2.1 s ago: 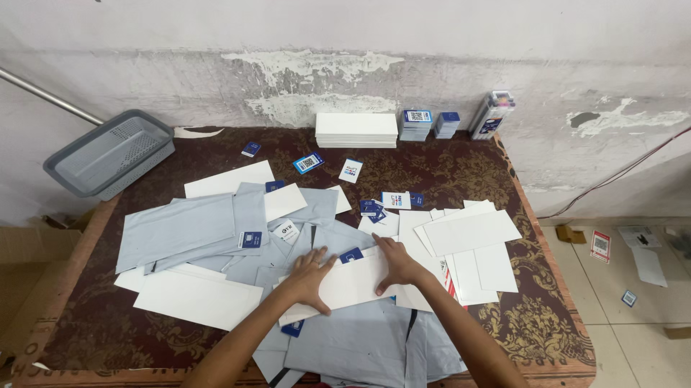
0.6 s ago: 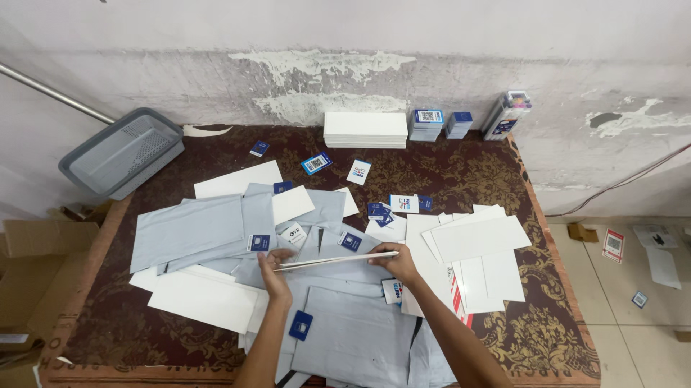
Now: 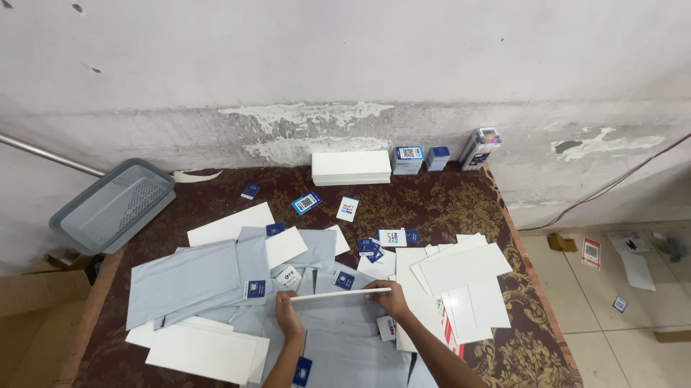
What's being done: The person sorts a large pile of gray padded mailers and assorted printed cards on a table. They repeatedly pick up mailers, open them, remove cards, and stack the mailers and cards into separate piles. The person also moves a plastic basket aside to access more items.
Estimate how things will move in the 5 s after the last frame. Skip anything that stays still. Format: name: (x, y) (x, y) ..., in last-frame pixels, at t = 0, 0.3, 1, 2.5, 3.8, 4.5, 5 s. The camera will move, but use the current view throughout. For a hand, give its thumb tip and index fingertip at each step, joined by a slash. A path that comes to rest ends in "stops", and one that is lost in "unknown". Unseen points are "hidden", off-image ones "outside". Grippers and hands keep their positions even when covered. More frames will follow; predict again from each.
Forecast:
bunch of white envelopes: (340, 293) (343, 288) (347, 173) (349, 163) stops
bunch of white envelopes: (203, 351) (203, 351) hidden (194, 351) (263, 320) (311, 319) (439, 273)
left hand: (282, 293)/(296, 296) (303, 286)/(300, 282) (316, 178)/(302, 169) (277, 342)/(245, 322) (212, 338)/(213, 341) (281, 330)/(274, 323) (414, 286)/(407, 281)
right hand: (367, 297)/(365, 291) (373, 294)/(372, 289) (385, 184)/(394, 174) (328, 319)/(340, 275) (292, 308)/(294, 305) (336, 324)/(343, 307) (468, 275)/(492, 263)

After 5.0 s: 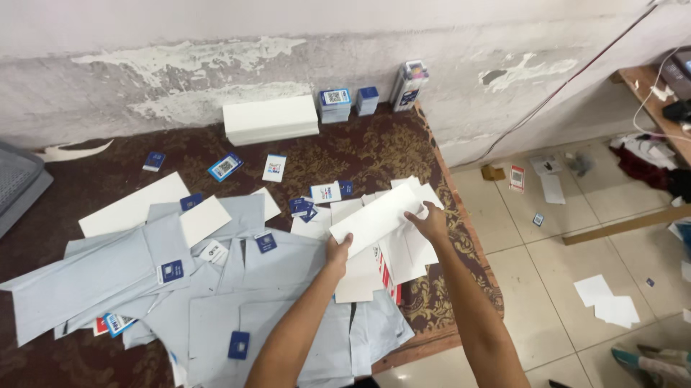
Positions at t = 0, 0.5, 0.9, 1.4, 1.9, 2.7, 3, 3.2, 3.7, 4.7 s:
bunch of white envelopes: (378, 219) (386, 216) (378, 212) (351, 261) (362, 222) (422, 222) (419, 226) (408, 232) (415, 219) (364, 261)
left hand: (355, 236)/(349, 232) (373, 235)/(343, 225) (344, 220)/(337, 207) (309, 247)/(300, 234) (323, 229)/(314, 212) (398, 188)/(403, 174) (409, 208)/(396, 177) (392, 213)/(377, 188) (386, 203)/(382, 176) (363, 228)/(357, 207)
right hand: (404, 215)/(426, 201) (404, 211)/(428, 189) (406, 207)/(422, 202) (358, 346)/(368, 367) (377, 253)/(403, 248) (421, 258)/(455, 259) (420, 269)/(424, 276) (428, 267)/(426, 275) (425, 252)/(438, 253) (379, 288)/(381, 287)

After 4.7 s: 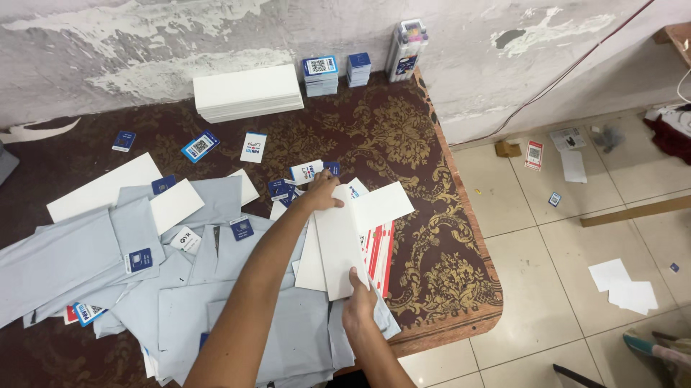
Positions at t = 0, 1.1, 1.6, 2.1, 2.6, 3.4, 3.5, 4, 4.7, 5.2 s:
bunch of white envelopes: (341, 242) (362, 206) (335, 218) (234, 288) (236, 278) (226, 73) (232, 66) (227, 72) (215, 101) (215, 101)
bunch of gray mailers: (281, 336) (281, 336) (281, 336) (281, 336) (281, 336) hidden hidden hidden (257, 336) (259, 330)
small dark blue card: (203, 341) (203, 341) (203, 341) (203, 341) (203, 341) (203, 341) (203, 341) (203, 341) (203, 341) (187, 315)
left hand: (343, 207)/(339, 184) (334, 221)/(314, 219) (294, 226)/(289, 210) (212, 294)/(200, 277) (208, 291)/(197, 282) (198, 89)/(184, 75) (209, 95)/(187, 72) (188, 96)/(184, 77) (207, 337)/(188, 294) (232, 364)/(222, 300)
right hand: (352, 272)/(357, 270) (385, 195)/(412, 182) (375, 213)/(383, 200) (287, 270)/(289, 257) (295, 270)/(299, 257) (288, 84)/(296, 73) (287, 89)/(299, 72) (292, 80)/(290, 79) (279, 322)/(289, 263) (287, 313)/(301, 281)

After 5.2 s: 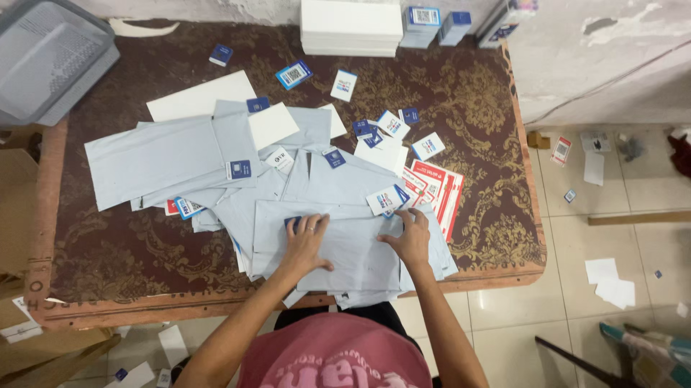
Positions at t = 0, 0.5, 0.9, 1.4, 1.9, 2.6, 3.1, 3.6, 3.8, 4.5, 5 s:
bunch of gray mailers: (351, 248) (356, 226) (364, 180) (374, 154) (366, 144) (361, 168) (398, 127) (422, 134) (454, 121) (347, 198) (304, 199)
small dark blue card: (293, 224) (304, 183) (308, 173) (308, 173) (308, 173) (308, 173) (308, 173) (308, 173) (308, 173) (308, 173) hidden
left hand: (334, 270)/(328, 215) (340, 198)/(337, 192) (317, 202)/(309, 194) (340, 206)/(331, 197) (365, 177)/(358, 168) (314, 216)/(310, 222) (309, 205)/(296, 192) (357, 165)/(361, 158) (352, 168)/(354, 156) (328, 185)/(320, 189) (276, 189)/(267, 176)
right hand: (385, 234)/(401, 208) (379, 235)/(398, 205) (392, 182)/(396, 179) (407, 155)/(408, 157) (412, 159)/(418, 156) (409, 172)/(421, 161) (438, 160)/(439, 153) (468, 167)/(465, 168) (486, 163)/(482, 162) (356, 229)/(360, 225) (394, 229)/(394, 203)

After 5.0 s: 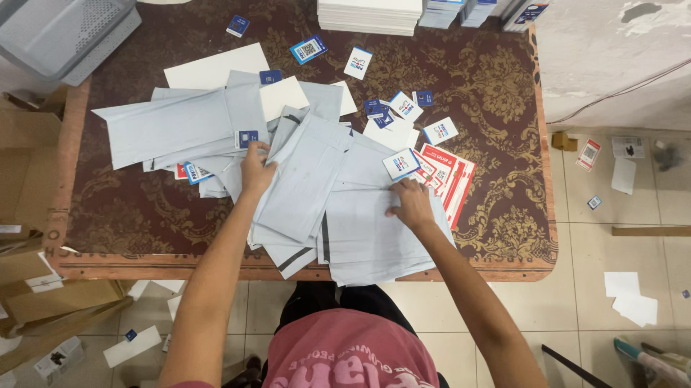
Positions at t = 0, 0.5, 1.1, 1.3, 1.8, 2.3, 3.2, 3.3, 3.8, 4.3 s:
bunch of gray mailers: (304, 179) (309, 179) (320, 173) (306, 174) (301, 173) (308, 168) (296, 178) (296, 178) (312, 182) (302, 159)
left hand: (275, 164)/(267, 150) (285, 174)/(275, 151) (307, 182)/(299, 180) (281, 178)/(271, 175) (276, 190)/(254, 172) (296, 182)/(283, 169) (274, 181)/(260, 165) (267, 171)/(261, 166) (299, 183)/(279, 170) (295, 168)/(272, 133)
right hand: (390, 213)/(391, 187) (390, 203)/(391, 197) (355, 182)/(360, 181) (351, 200)/(353, 185) (407, 201)/(415, 191) (336, 181)/(338, 175) (406, 178)/(414, 172) (363, 184)/(375, 177) (315, 175)/(340, 178) (311, 169)/(346, 123)

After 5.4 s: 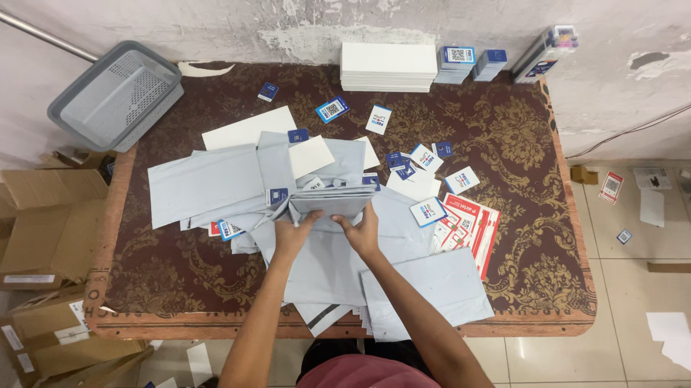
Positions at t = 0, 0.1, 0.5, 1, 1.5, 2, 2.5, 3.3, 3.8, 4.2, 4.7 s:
bunch of gray mailers: (333, 200) (335, 199) (265, 181) (216, 133) (174, 87) (256, 85) (270, 83) (266, 69) (267, 80) stops
gray mailer: (205, 184) (205, 184) (205, 184) (205, 184) (205, 184) (205, 184) (205, 184) (205, 184) (177, 146) (174, 148) (260, 184)
left hand: (322, 213)/(311, 200) (323, 214)/(311, 201) (269, 199)/(263, 199) (208, 134)/(203, 138) (176, 86)/(166, 89) (253, 82)/(249, 90) (265, 76)/(265, 94) (237, 96)/(239, 83) (204, 187)/(212, 140) (216, 159)/(219, 143) (211, 185)/(191, 183)
right hand: (330, 215)/(354, 193) (333, 215)/(351, 195) (345, 157)/(346, 156) (299, 150)/(308, 120) (260, 116)/(260, 91) (264, 146)/(261, 128) (300, 124)/(297, 107) (317, 91)/(321, 84) (326, 153)/(325, 142) (318, 165)/(311, 175) (318, 160)/(321, 158)

